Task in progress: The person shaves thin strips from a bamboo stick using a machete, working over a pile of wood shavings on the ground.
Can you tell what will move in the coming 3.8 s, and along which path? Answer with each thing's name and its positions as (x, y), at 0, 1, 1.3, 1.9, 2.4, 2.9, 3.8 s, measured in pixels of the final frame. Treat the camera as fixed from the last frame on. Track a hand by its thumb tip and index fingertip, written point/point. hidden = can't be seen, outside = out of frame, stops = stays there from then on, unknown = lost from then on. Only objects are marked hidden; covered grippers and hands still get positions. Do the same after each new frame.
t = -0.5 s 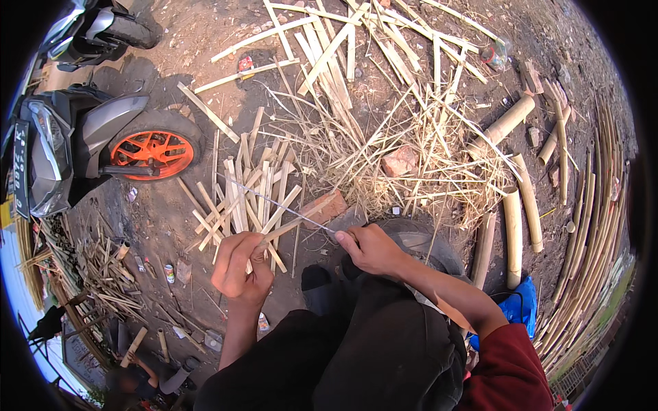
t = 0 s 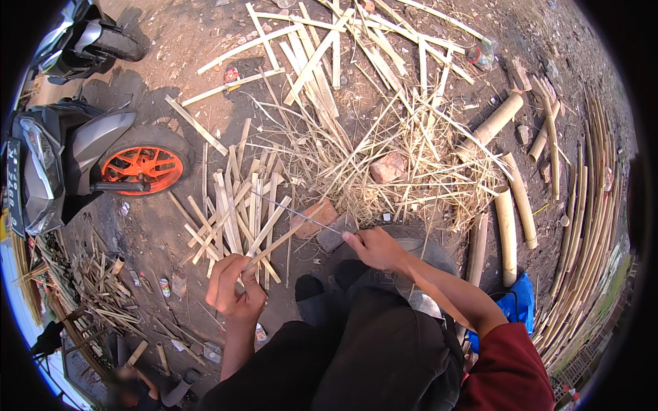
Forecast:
machete: (302, 216) (303, 213) (341, 199) (316, 198) (331, 207) (338, 210) (276, 227)
flat bamboo stick: (272, 247) (270, 246) (269, 241) (269, 237) (260, 234) (257, 235) (266, 246)
left hand: (247, 259)/(244, 257) (243, 263)/(234, 259) (235, 258)/(224, 257) (236, 257)/(227, 250) (192, 238)/(210, 261) (189, 243)/(204, 266) (212, 259)/(227, 282)
right hand: (347, 237)/(363, 254) (339, 233)/(357, 248) (350, 230)/(364, 243) (347, 222)/(358, 245) (346, 229)/(363, 245) (352, 229)/(368, 243) (320, 243)/(343, 254)

